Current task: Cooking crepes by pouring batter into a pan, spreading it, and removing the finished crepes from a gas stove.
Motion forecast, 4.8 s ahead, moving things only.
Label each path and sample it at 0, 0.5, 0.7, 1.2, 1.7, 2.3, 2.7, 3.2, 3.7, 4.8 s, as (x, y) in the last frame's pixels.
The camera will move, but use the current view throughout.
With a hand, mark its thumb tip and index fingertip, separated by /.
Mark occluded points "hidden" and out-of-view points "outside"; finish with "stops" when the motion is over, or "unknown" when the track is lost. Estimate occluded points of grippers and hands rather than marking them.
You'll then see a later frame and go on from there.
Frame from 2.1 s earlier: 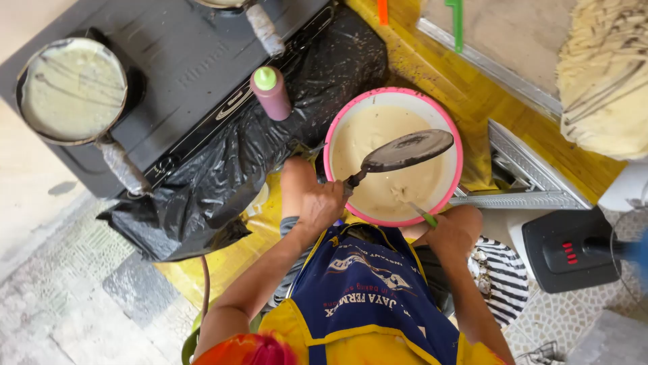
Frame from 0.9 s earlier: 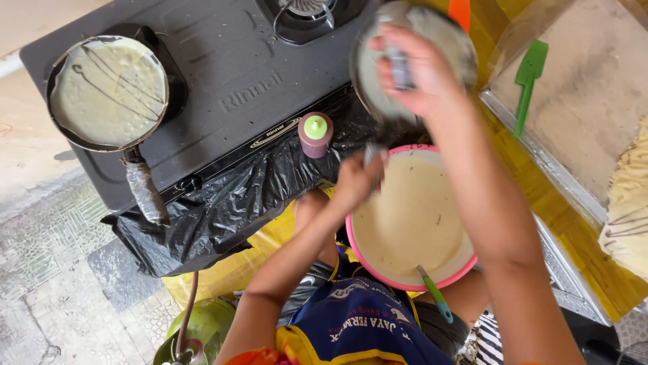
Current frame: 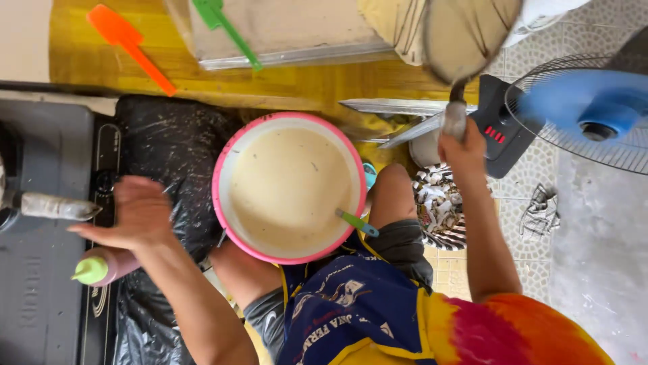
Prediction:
small black frying pan with wrapped handle: (471, 30) (432, 6) (414, 7) outside outside (247, 236) (222, 246) (64, 361) (91, 311) (230, 239)
squeeze bottle of chocolate sauce with green cap: (106, 266) (106, 266) (106, 266) (111, 266) (116, 266) (248, 260) (296, 306) (129, 273) outside outside
left hand: (76, 223)/(118, 189) (217, 236)/(245, 227) (268, 213)/(278, 204) outside/(165, 352) outside (283, 306)/(286, 299) (268, 318)/(271, 320) outside outside (264, 311)/(262, 317)
right hand: (445, 142)/(448, 126) (434, 99)/(459, 66) (410, 103)/(435, 69) (179, 343)/(179, 352) (115, 281)/(111, 237) (268, 267)/(263, 221) (292, 304)/(296, 257) (151, 251)/(138, 210) (130, 328)/(112, 321) (361, 225)/(369, 220)

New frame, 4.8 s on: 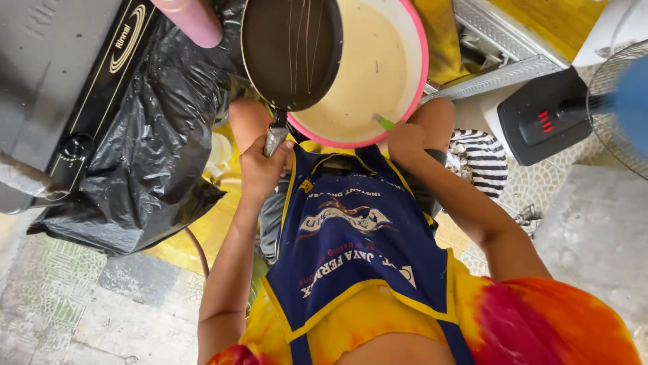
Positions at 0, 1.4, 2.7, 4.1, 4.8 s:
small black frying pan with wrapped handle: (292, 49) (328, 32) (359, 54) (336, 53) (323, 64)
ladle with green handle: (385, 123) (399, 58) (408, 50) (405, 107) (386, 135)
left hand: (291, 142)/(283, 149) (303, 99)/(300, 114) (329, 105)/(324, 118) (271, 130)/(275, 109) (304, 127)/(293, 119)
right hand: (391, 136)/(400, 136) (461, 94)/(454, 68) (457, 98)/(460, 73) (436, 128)/(436, 116) (389, 143)/(392, 131)

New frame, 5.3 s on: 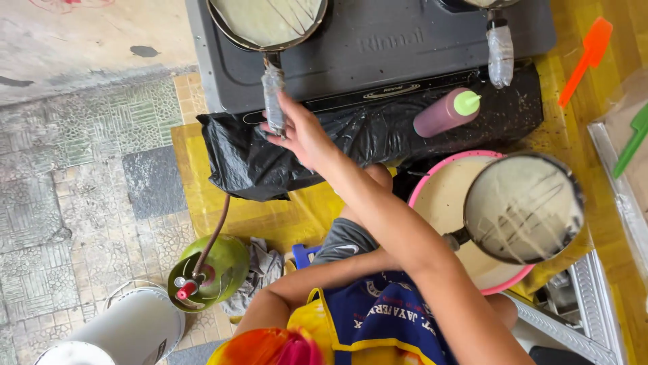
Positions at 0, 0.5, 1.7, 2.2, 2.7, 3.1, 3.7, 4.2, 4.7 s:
small black frying pan with wrapped handle: (523, 208) (324, 13) hidden hidden hidden (282, 114) stops
small black frying pan with wrapped handle: (267, 14) (445, 59) hidden hidden hidden (543, 88) (403, 115) (544, 254) (555, 230)
squeeze bottle of chocolate sauce with green cap: (447, 113) (447, 113) (447, 113) (447, 113) (447, 113) (466, 125) (500, 148) (549, 311) (614, 291)
left hand: (424, 216)/(418, 208) (322, 95)/(323, 106) unknown
right hand: (278, 97)/(277, 99) (453, 56)/(397, 59) unknown

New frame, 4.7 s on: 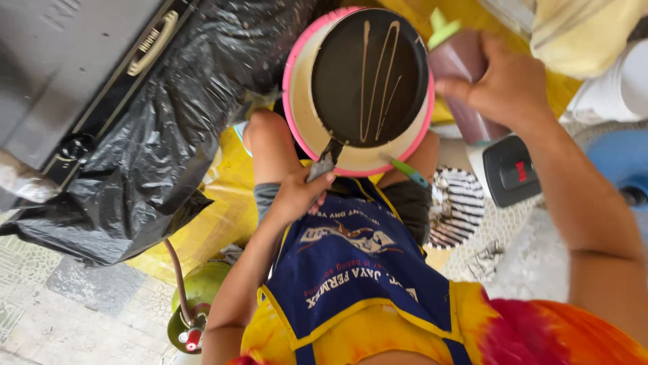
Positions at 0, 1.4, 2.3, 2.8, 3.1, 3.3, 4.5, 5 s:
small black frying pan with wrapped handle: (370, 78) (347, 85) (328, 68) (374, 57) (389, 106) (395, 105) (372, 103) (374, 91)
ladle with green handle: (405, 169) (443, 123) (415, 82) (409, 114) (427, 101) (431, 104) (401, 152) (398, 161)
squeeze bottle of chocolate sauce with green cap: (466, 86) (206, 35) stops
left hand: (331, 175)/(320, 189) (309, 154)/(286, 166) (300, 136)/(304, 155) (347, 131)/(350, 150) (355, 151)/(344, 166) (353, 166)/(342, 177) (313, 156)/(305, 160) (323, 158)/(309, 157)
right hand: (438, 86)/(466, 49) (483, 144)/(484, 143) (464, 133)/(464, 107) (468, 161)/(463, 140) (464, 153)/(469, 132) (470, 158)/(476, 135) (427, 176)/(423, 166) (401, 174)/(405, 160)

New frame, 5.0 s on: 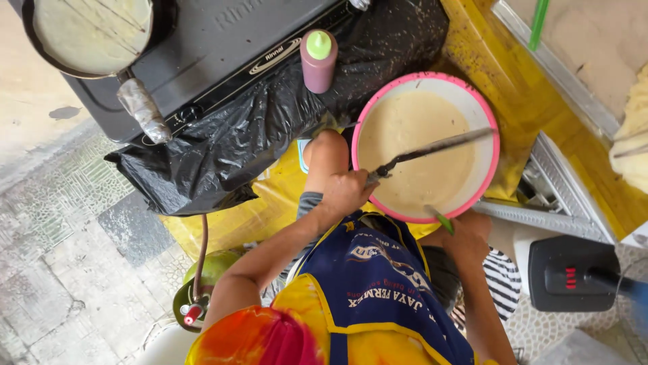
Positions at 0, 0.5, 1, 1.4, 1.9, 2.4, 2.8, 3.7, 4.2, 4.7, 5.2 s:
small black frying pan with wrapped handle: hidden outside outside outside (555, 4) outside outside (433, 155) (448, 147) (205, 39) (350, 73)
small black frying pan with wrapped handle: (440, 145) (423, 104) outside outside stops
ladle with green handle: (440, 218) (447, 226) (447, 226) (447, 226) (447, 226) (447, 226) (447, 226) (447, 226) (447, 226) (447, 226) (469, 206)
squeeze bottle of chocolate sauce with green cap: (318, 62) (318, 62) (318, 62) (318, 62) (318, 62) (318, 62) (364, 89) (483, 161) (512, 231) (332, 57) (329, 55)
left hand: (374, 188)/(362, 183) (392, 162)/(382, 174) outside outside (386, 104)/(404, 116) (441, 117)/(440, 111) (402, 149)/(387, 122) (379, 208)/(365, 218) (388, 205)/(379, 211) (260, 161)/(253, 173) (329, 177)/(315, 179)
right hand: (441, 229)/(449, 218) outside outside outside outside outside (383, 138)/(369, 142) (455, 178)/(488, 145) (474, 219)/(507, 196) (320, 69)/(349, 31) (426, 207)/(434, 203)

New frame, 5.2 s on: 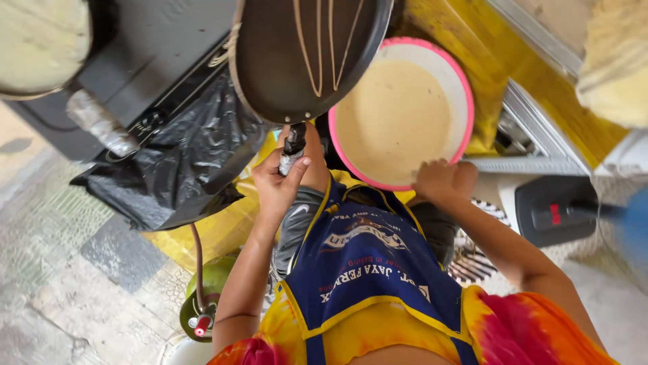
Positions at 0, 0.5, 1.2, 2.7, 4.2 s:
small black frying pan with wrapped handle: (309, 46) (387, 88) (412, 75) (436, 117) (440, 95)
ladle with green handle: (451, 163) (471, 137) (455, 106) (464, 124) (518, 109)
left hand: (308, 158)/(295, 163) (340, 151)/(326, 157) (370, 117)/(359, 137) (385, 159)/(372, 166) (379, 161)/(371, 166)
right hand: (410, 172)/(418, 167) (504, 156)/(503, 158) (502, 153)/(504, 125) (491, 169)/(501, 151) (537, 164)/(565, 147)

